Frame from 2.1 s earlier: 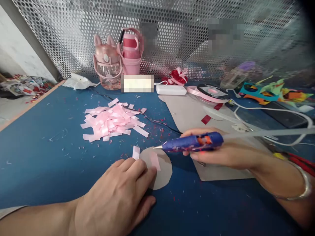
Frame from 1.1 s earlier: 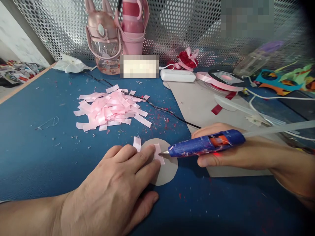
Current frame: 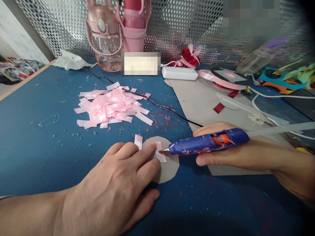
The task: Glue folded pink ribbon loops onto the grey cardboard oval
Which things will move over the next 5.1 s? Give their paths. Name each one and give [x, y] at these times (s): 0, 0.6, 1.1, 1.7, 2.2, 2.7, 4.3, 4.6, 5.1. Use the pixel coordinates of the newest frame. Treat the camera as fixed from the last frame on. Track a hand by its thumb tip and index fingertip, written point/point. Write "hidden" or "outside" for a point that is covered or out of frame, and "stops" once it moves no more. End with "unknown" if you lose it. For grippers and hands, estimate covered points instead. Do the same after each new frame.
blue hot glue gun: [210, 142] [211, 144] [213, 145] [235, 118] [216, 119] [209, 135] [207, 134] [215, 126] [216, 99]
right hand: [193, 162]/[202, 155] [193, 163]/[202, 155] [194, 163]/[205, 158] [226, 143]/[204, 144] [216, 144]/[206, 142] [203, 157]/[212, 157] [198, 166]/[211, 157] [212, 138]/[210, 140] [210, 110]/[204, 109]

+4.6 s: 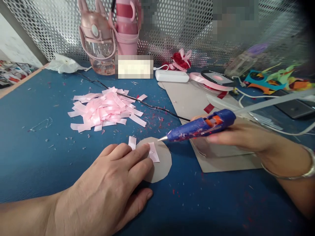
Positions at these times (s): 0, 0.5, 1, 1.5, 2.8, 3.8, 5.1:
blue hot glue gun: [203, 126] [207, 99] [196, 93] stops
pink ribbon piece: [154, 153] [154, 153] [154, 152] [154, 152] [151, 148] [150, 148] [150, 144]
left hand: [148, 183]/[150, 177] [148, 183]/[155, 173] [145, 182]/[155, 173] [145, 183]/[154, 172] [131, 167]/[140, 171] [128, 168]/[139, 170] [143, 163]/[151, 156]
right hand: [200, 137]/[200, 139] [200, 111]/[195, 110] [196, 101]/[191, 93] [202, 106]/[203, 94] [155, 143]/[155, 149] [153, 142]/[156, 148] [155, 146]/[153, 148]

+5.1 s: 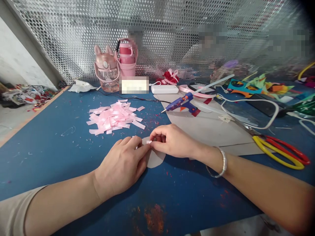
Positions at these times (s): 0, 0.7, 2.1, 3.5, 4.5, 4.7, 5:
pink ribbon piece: [149, 142] [150, 144] [150, 152] [156, 138] [157, 139] [158, 141] [157, 143]
left hand: [144, 154]/[151, 150] [138, 151]/[137, 150] [150, 142]/[148, 158] [161, 143]/[158, 147] [156, 144]/[153, 148] [157, 145]/[155, 148] [159, 146]/[155, 150]
right hand: [153, 142]/[152, 144] [161, 139]/[154, 137] [157, 153]/[159, 159] [159, 142]/[158, 139] [163, 148]/[167, 141] [162, 151]/[167, 149] [161, 151]/[161, 148]

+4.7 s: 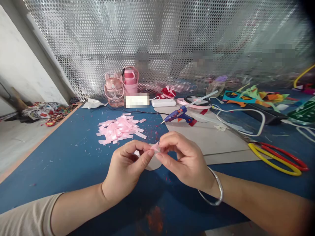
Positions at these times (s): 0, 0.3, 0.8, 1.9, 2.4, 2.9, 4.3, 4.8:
pink ribbon piece: [156, 147] [155, 149] [152, 129] [149, 146] [149, 147] [150, 146] stops
left hand: [154, 150]/[153, 153] [155, 151]/[153, 155] [147, 136]/[144, 134] [150, 148]/[150, 150] [152, 148]/[150, 148] [147, 152]/[149, 149] [150, 151]/[153, 147] [147, 153]/[153, 153]
right hand: [158, 155]/[161, 152] [157, 154]/[156, 152] [152, 132]/[155, 135] [150, 150]/[151, 152] [152, 149]/[152, 152] [152, 149]/[152, 152] [151, 149]/[152, 150] [154, 150]/[154, 154]

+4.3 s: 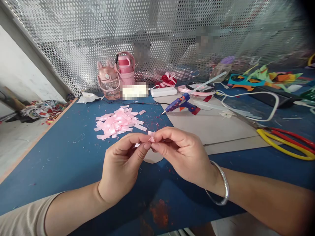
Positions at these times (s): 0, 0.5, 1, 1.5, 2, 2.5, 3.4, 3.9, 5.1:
pink ribbon piece: [152, 137] [152, 139] [152, 141] [154, 144] [152, 140] [153, 139] [154, 143] [154, 143] [157, 144]
left hand: [151, 144]/[153, 140] [147, 146]/[154, 146] [147, 147]/[154, 147] [146, 150]/[145, 133] [147, 143]/[142, 136] [147, 144]/[144, 139] [151, 143]/[152, 139] [151, 147]/[151, 141] [152, 147]/[156, 150]
right hand: [152, 143]/[152, 143] [154, 143]/[155, 148] [155, 145]/[163, 145] [157, 145]/[165, 144] [158, 146]/[158, 143] [155, 143]/[155, 147] [159, 142]/[150, 144] [156, 144]/[152, 144] [157, 143]/[161, 137]

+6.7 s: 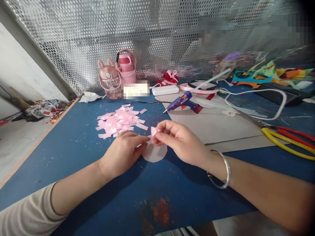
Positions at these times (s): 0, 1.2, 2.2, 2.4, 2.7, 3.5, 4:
pink ribbon piece: [154, 132] [157, 143] [157, 146] [157, 146] [157, 149] [158, 151] [157, 144]
left hand: [144, 142]/[150, 139] [150, 150]/[156, 145] [158, 150]/[158, 149] [157, 151]/[158, 151] [154, 151]/[159, 153] [153, 149]/[150, 136] [150, 148]/[153, 147]
right hand: [153, 132]/[158, 136] [156, 146]/[159, 149] [159, 151]/[157, 154] [160, 151]/[158, 154] [161, 148]/[157, 154] [157, 148]/[156, 151] [150, 152]/[156, 146]

